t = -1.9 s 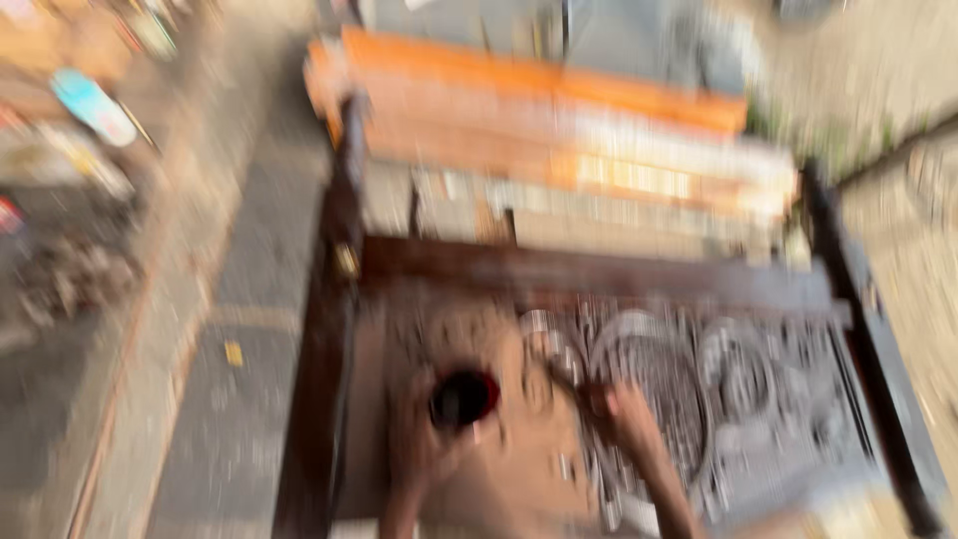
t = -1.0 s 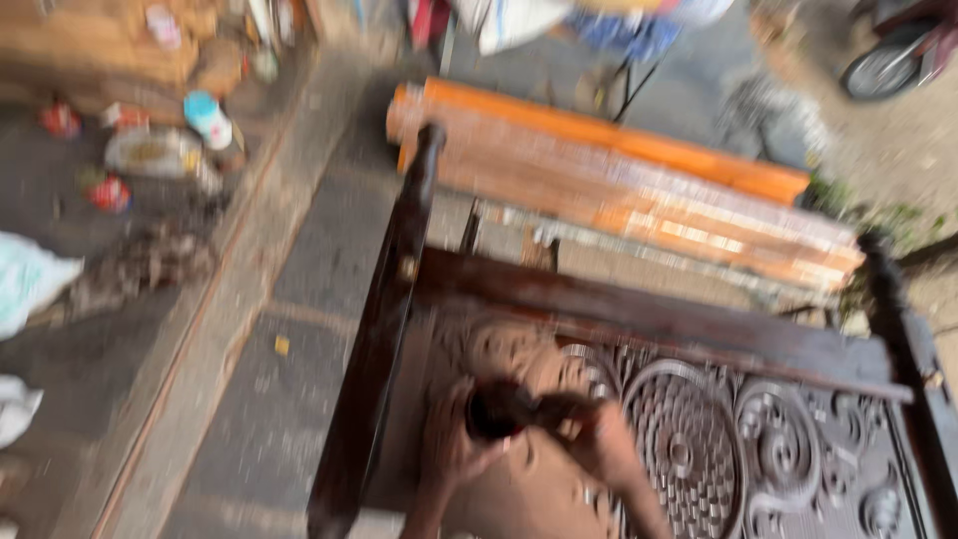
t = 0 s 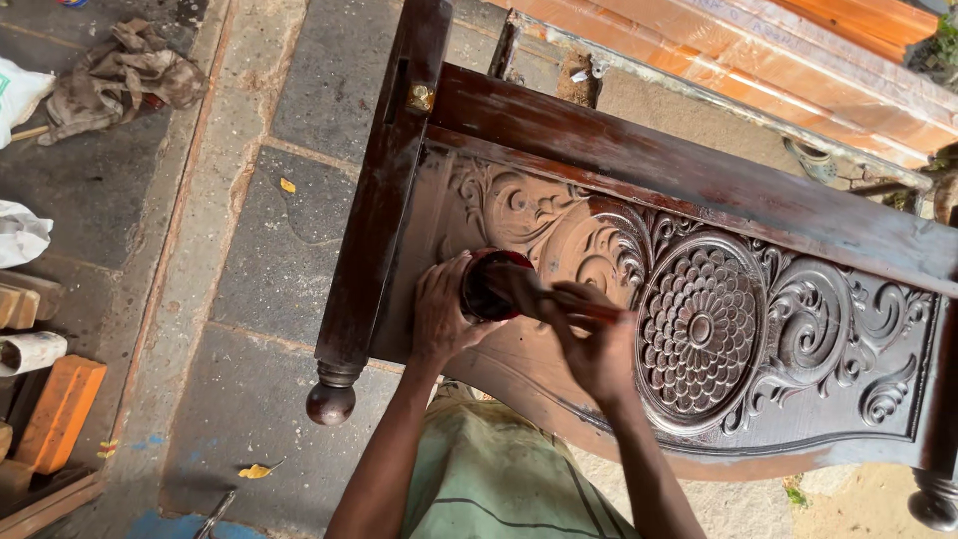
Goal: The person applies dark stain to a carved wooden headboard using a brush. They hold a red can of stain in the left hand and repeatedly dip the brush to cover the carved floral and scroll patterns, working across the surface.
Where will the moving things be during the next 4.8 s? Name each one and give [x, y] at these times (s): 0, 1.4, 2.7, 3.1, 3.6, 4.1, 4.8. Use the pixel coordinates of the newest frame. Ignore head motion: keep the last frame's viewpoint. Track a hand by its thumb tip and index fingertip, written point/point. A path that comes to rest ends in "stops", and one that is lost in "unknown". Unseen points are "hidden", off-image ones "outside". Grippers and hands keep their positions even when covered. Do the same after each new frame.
red can of stain: [495, 286] [500, 328] [347, 470] [334, 473] [331, 417] [328, 419] [335, 430]
red-handled paintbrush: [551, 304] [609, 231] [484, 196] [538, 201] [520, 216] [515, 198] [516, 214]
left hand: [505, 319]/[468, 256] [506, 361]/[460, 296] [389, 482]/[292, 468] [371, 482]/[281, 463] [366, 432]/[277, 401] [373, 430]/[274, 404] [374, 436]/[281, 412]
right hand: [547, 308]/[554, 290] [605, 235]/[602, 223] [509, 212]/[520, 194] [529, 198]/[587, 173] [521, 227]/[530, 219] [513, 202]/[510, 193] [515, 221]/[515, 222]

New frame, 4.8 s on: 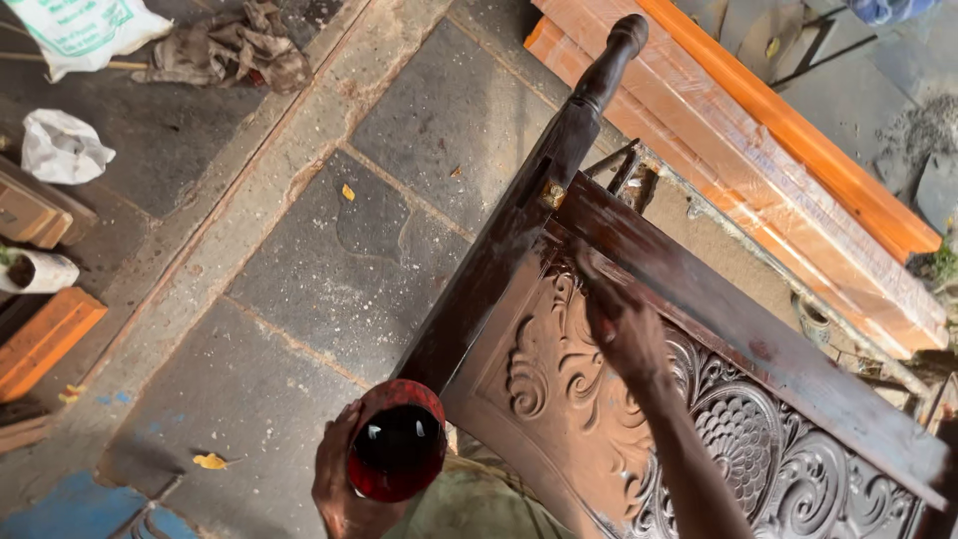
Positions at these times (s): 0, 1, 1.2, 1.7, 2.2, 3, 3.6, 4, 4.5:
red can of stain: [397, 440] [434, 401] [438, 404] [440, 395] [436, 390] [437, 388] [443, 395] [439, 394] [439, 406]
red-handled paintbrush: [594, 284] [661, 349] [663, 334] [707, 326] [683, 325] [728, 365] [700, 346] [681, 319] [641, 321]
left hand: [427, 456]/[354, 409] [461, 431]/[402, 361] [464, 427]/[412, 362] [469, 429]/[410, 359] [462, 423]/[409, 357] [462, 415]/[411, 347] [464, 422]/[414, 357] [464, 426]/[408, 362] [460, 434]/[407, 371]
right hand: [594, 290]/[591, 290] [654, 355]/[656, 334] [659, 350]/[659, 336] [684, 313]/[681, 304] [684, 327]/[677, 321] [721, 365]/[716, 352] [702, 340]/[699, 329] [669, 315]/[670, 304] [632, 315]/[632, 306]

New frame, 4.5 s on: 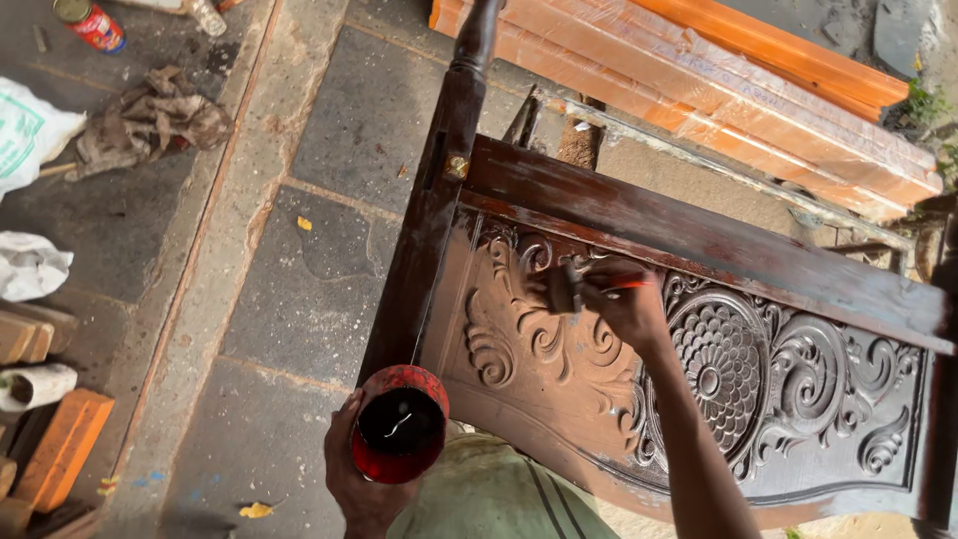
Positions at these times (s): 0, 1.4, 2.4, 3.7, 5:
red can of stain: [400, 424] [406, 420] [422, 412] [576, 375] [465, 368]
red-handled paintbrush: [587, 284] [589, 246] [636, 262] [609, 415] [611, 338]
left hand: [430, 443]/[357, 401] [436, 438]/[358, 395] [449, 434]/[381, 384] [558, 409]/[556, 334] [482, 396]/[431, 336]
right hand: [576, 282]/[576, 272] [607, 247]/[624, 235] [622, 249]/[628, 248] [603, 417]/[603, 404] [614, 327]/[608, 326]

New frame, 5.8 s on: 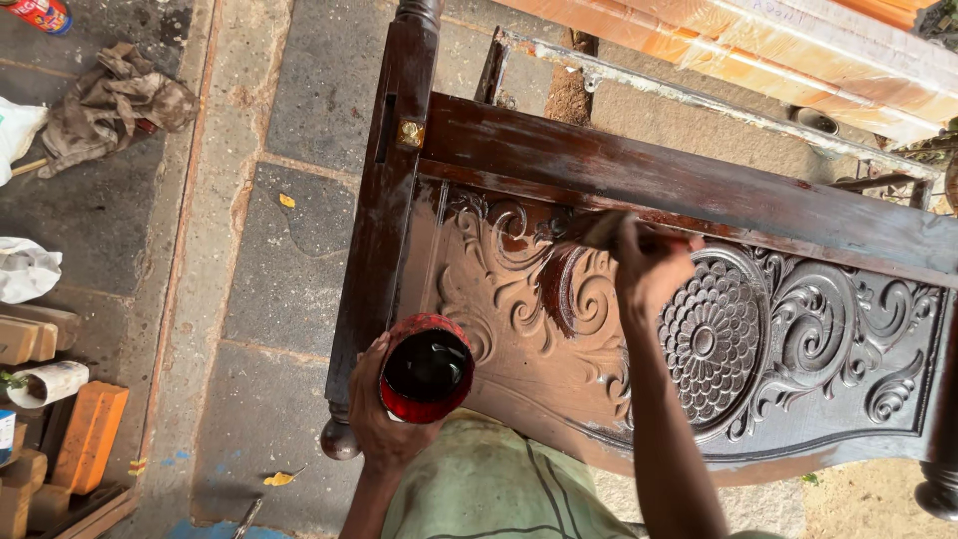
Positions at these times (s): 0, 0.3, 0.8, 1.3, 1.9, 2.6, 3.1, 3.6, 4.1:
red-handled paintbrush: [632, 235] [568, 320] [652, 288] [617, 292] [611, 298] [609, 278] [657, 302] [636, 289] [655, 226]
left hand: [458, 390]/[382, 341] [460, 390]/[388, 339] [463, 395]/[396, 343] [469, 401]/[403, 350] [468, 400]/[402, 349] [460, 396]/[390, 346] stops
right hand: [634, 216]/[643, 222] [572, 318]/[572, 323] [644, 286]/[647, 280] [613, 290]/[607, 286] [603, 289]/[607, 293] [605, 267]/[605, 272] [661, 293]/[665, 289] [644, 297]/[646, 288] [640, 215]/[648, 226]

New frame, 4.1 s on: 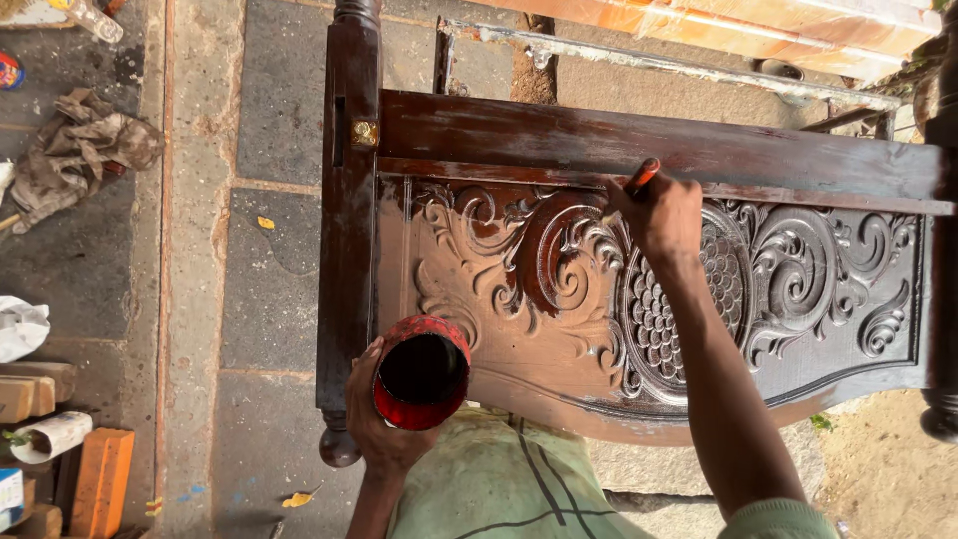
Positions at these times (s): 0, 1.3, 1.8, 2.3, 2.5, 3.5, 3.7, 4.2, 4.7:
red-handled paintbrush: [629, 192] [653, 251] [621, 274] [584, 230] [574, 229] [636, 290] [625, 286] [557, 271] [590, 277]
left hand: [452, 392]/[376, 349] [451, 384]/[377, 340] [455, 383]/[385, 337] [455, 390]/[385, 341] [459, 389]/[389, 342] [464, 386]/[399, 336] stops
right hand: [613, 183]/[622, 193] [636, 252]/[639, 247] [626, 278]/[622, 273] [582, 239]/[574, 230] [582, 239]/[569, 234] [634, 301]/[643, 287] [630, 286]/[632, 275] [567, 282]/[569, 261] [607, 284]/[608, 257]

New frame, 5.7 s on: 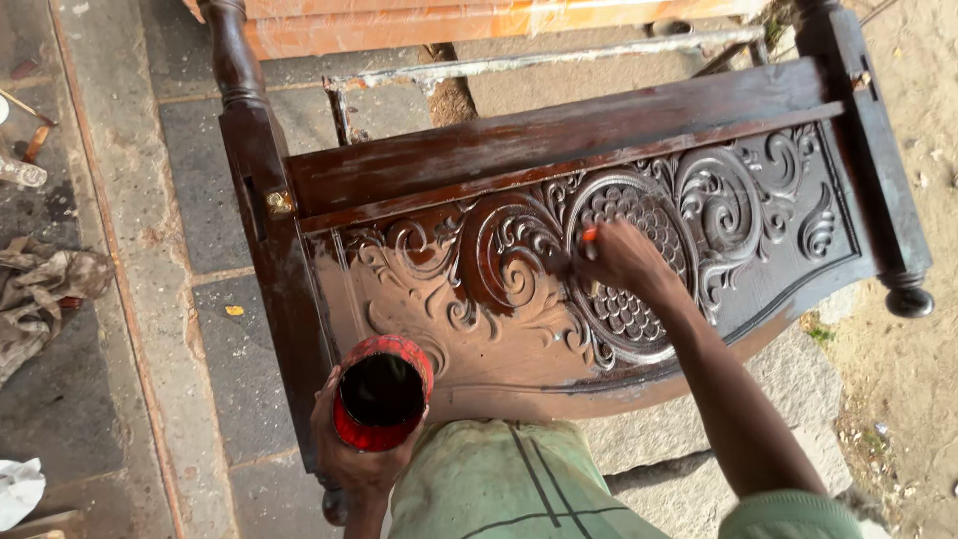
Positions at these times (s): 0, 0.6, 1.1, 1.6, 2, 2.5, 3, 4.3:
red can of stain: [382, 392] [382, 388] [379, 397] [386, 386] [383, 393] [381, 390] [392, 391] [394, 422]
red-handled paintbrush: [572, 255] [605, 276] [617, 235] [584, 255] [552, 238] [594, 222] [580, 349] [569, 318]
left hand: [420, 404]/[339, 377] [424, 402]/[341, 372] [422, 404]/[338, 377] [423, 402]/[341, 371] [422, 405]/[340, 375] [421, 403]/[335, 374] [429, 404]/[351, 376] [423, 437]/[343, 403]
right hand: [576, 255]/[593, 261] [602, 263]/[598, 254] [622, 217]/[606, 217] [595, 251]/[592, 243] [568, 219]/[565, 226] [609, 218]/[584, 211] [587, 357]/[590, 338] [565, 326]/[553, 322]

